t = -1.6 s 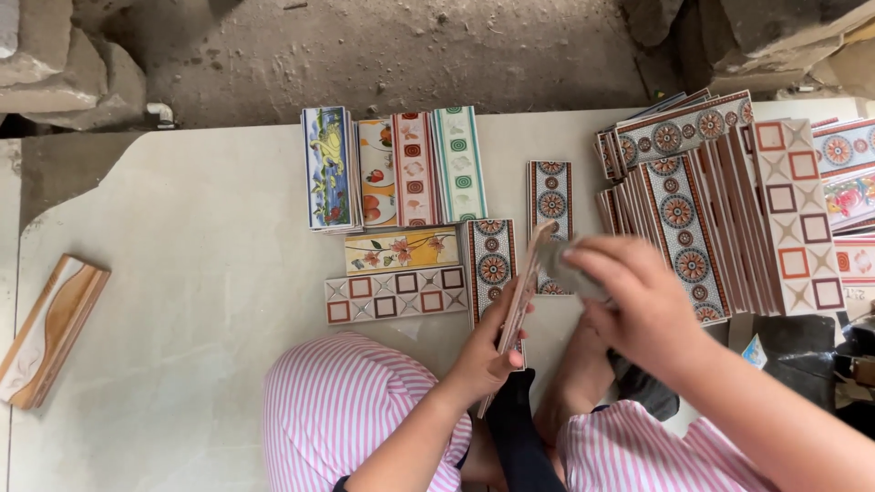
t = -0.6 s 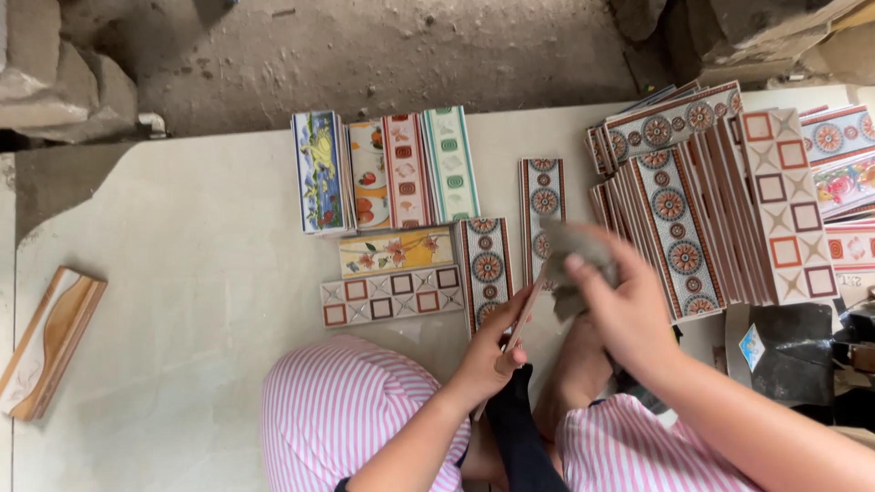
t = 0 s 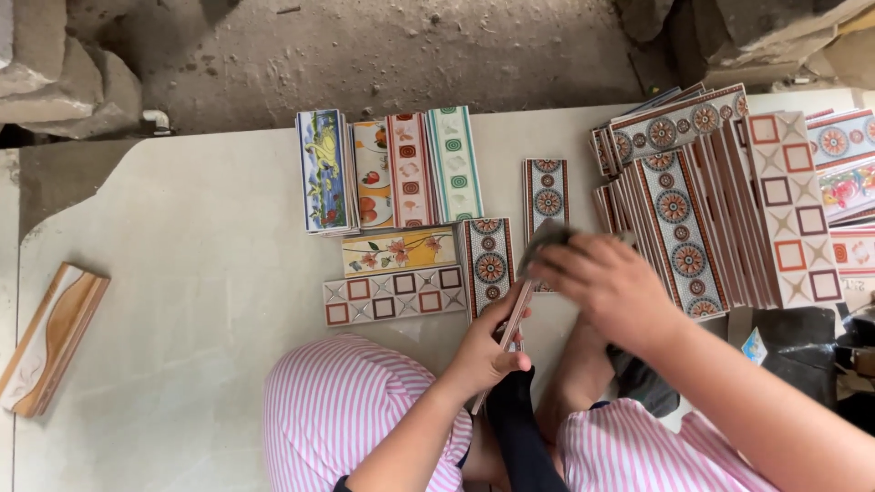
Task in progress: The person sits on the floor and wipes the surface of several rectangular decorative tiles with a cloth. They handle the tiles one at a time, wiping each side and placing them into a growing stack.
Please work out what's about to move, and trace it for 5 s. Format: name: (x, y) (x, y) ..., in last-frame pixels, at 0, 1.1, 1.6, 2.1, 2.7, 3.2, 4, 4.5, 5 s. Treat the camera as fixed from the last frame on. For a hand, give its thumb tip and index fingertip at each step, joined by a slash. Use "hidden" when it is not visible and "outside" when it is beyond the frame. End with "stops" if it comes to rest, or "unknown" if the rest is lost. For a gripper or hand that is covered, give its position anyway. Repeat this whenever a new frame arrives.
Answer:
gray cloth: (544, 246) (560, 365) (549, 365) (546, 360) (558, 365) (561, 361) (589, 328) (628, 345) (689, 389)
medallion-patterned tile: (511, 323) (505, 309) (500, 303) (499, 302) (498, 299) (504, 289) stops
medallion-patterned tile: (548, 219) (548, 219) (548, 219) (548, 219) (548, 219) (548, 219) (553, 235) (571, 247) (563, 281)
left hand: (532, 367)/(520, 281) (478, 293)/(479, 290) (491, 291)/(471, 266) (495, 295)/(467, 267) (499, 291)/(470, 261) (517, 300)/(489, 258) (588, 278)/(544, 257) (583, 290)/(579, 283) (582, 280)/(621, 279)
right hand: (559, 278)/(536, 269) (533, 337)/(529, 326) (527, 332)/(525, 320) (524, 334)/(523, 319) (546, 335)/(528, 312) (542, 338)/(532, 308) (588, 297)/(582, 300) (617, 302)/(625, 315) (664, 350)/(666, 358)

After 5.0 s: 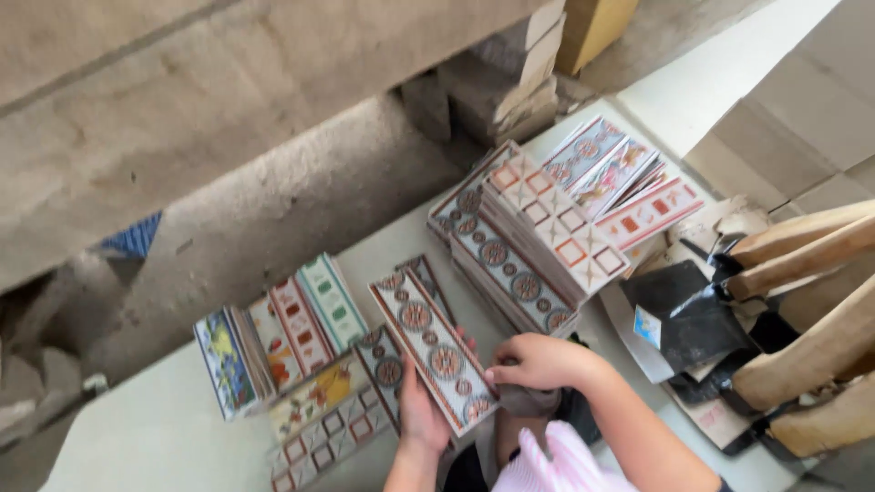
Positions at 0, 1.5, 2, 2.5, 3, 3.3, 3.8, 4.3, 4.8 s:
gray cloth: (526, 398) (472, 341) (481, 293) (499, 280) (496, 292) (472, 343) (480, 349) (468, 348) (470, 325)
medallion-patterned tile: (433, 351) (469, 339) (476, 349) (478, 357) (481, 361) (474, 354) (469, 360) (462, 355) (455, 337)
left hand: (406, 353)/(452, 332) (436, 325)/(469, 335) (446, 343)/(495, 354) (449, 349)/(497, 358) (445, 351)/(500, 364) (440, 347)/(477, 349) (442, 351)/(475, 358) (431, 348)/(465, 356) (427, 337)/(467, 331)
right hand: (488, 376)/(505, 380) (478, 361)/(463, 352) (476, 306)/(469, 299) (486, 285)/(485, 281) (483, 296)/(486, 286) (451, 374)/(451, 358) (454, 386)/(450, 357) (449, 383)/(442, 362) (452, 360)/(448, 342)

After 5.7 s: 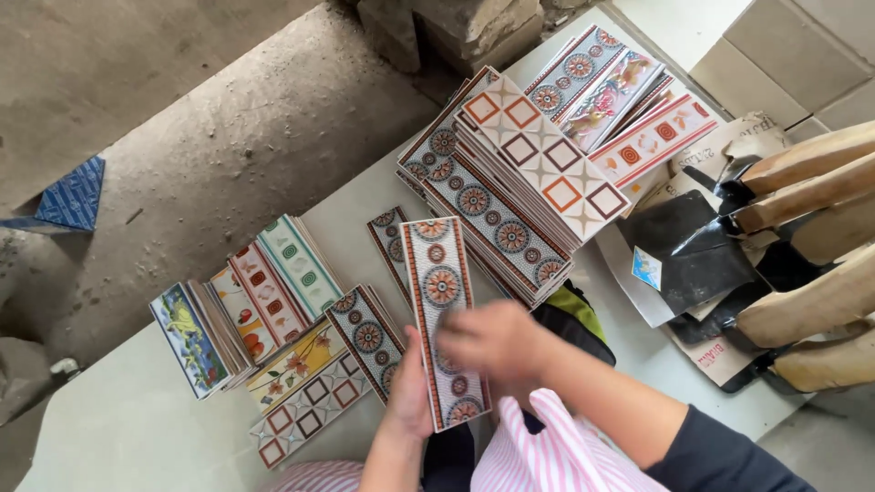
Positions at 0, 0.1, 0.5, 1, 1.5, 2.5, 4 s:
gray cloth: (454, 328) (467, 258) (448, 342) (479, 277) (438, 347) (442, 317) (446, 415)
medallion-patterned tile: (446, 324) (460, 332) (456, 346) (458, 351) (453, 323) (428, 353) (378, 367)
left hand: (413, 328)/(459, 317) (424, 329)/(482, 320) (421, 342)/(460, 339) (463, 366)/(456, 330) (470, 379)/(472, 359) (392, 342)/(453, 348) (348, 382)/(345, 354)
right hand: (447, 347)/(441, 341) (464, 279)/(451, 271) (445, 369)/(436, 362) (456, 313)/(455, 292) (431, 379)/(424, 362) (432, 347)/(426, 327) (426, 423)/(410, 383)

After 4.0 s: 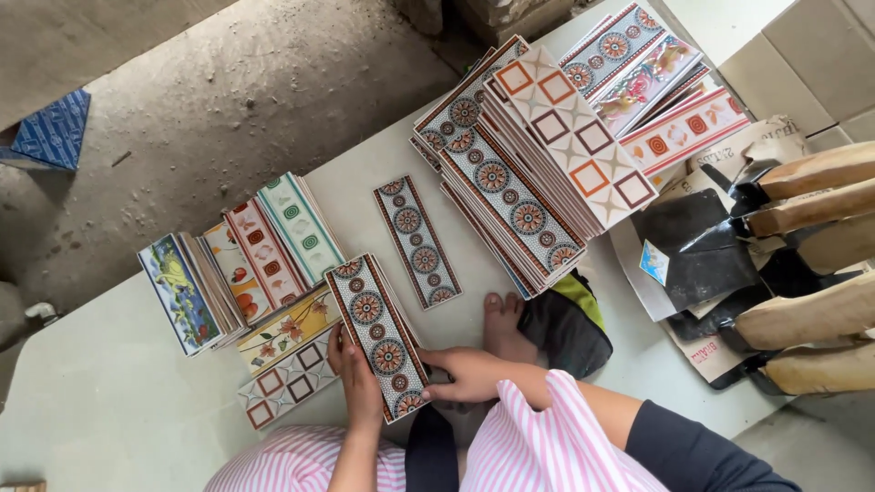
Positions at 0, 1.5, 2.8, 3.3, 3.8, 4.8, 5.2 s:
gray cloth: (444, 391) (457, 402) (465, 336) (464, 341) (472, 342) (442, 313) (449, 348)
medallion-patterned tile: (379, 338) (382, 331) (389, 321) stops
medallion-patterned tile: (417, 242) (417, 242) (417, 242) (439, 251) (458, 247) (443, 252) (495, 245)
left hand: (347, 350)/(344, 322) (363, 338)/(344, 318) (428, 275)/(429, 259) (442, 287)/(413, 288) (444, 294)/(452, 296) (368, 276)/(438, 260) (391, 276)/(460, 269)
right hand: (425, 397)/(409, 356) (421, 393)/(418, 332) (450, 302)/(466, 284) (462, 285)/(484, 288) (459, 290)/(495, 292) (470, 363)/(435, 332) (439, 410)/(425, 392)

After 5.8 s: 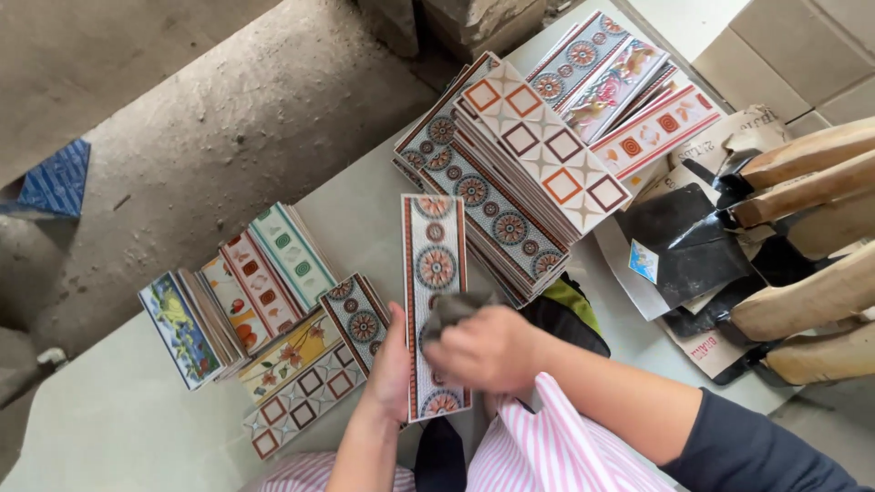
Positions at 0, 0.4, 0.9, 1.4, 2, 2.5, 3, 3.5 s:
gray cloth: (453, 314) (456, 272) (438, 310) (478, 275) (511, 261) (520, 255) (472, 320) (514, 243)
medallion-patterned tile: (436, 307) (457, 331) (447, 346) (443, 361) (450, 370) (472, 358) (454, 366) (457, 332)
left hand: (393, 303)/(458, 314) (421, 319)/(483, 338) (413, 329)/(432, 327) (412, 343)/(468, 370) (417, 361)/(469, 386) (448, 381)/(473, 382) (456, 389)/(462, 351) (442, 375)/(443, 333)
right hand: (434, 376)/(428, 348) (447, 282)/(438, 273) (416, 347)/(419, 330) (440, 306)/(444, 294) (527, 238)/(506, 241) (495, 248)/(493, 252) (451, 345)/(442, 334) (513, 229)/(504, 215)

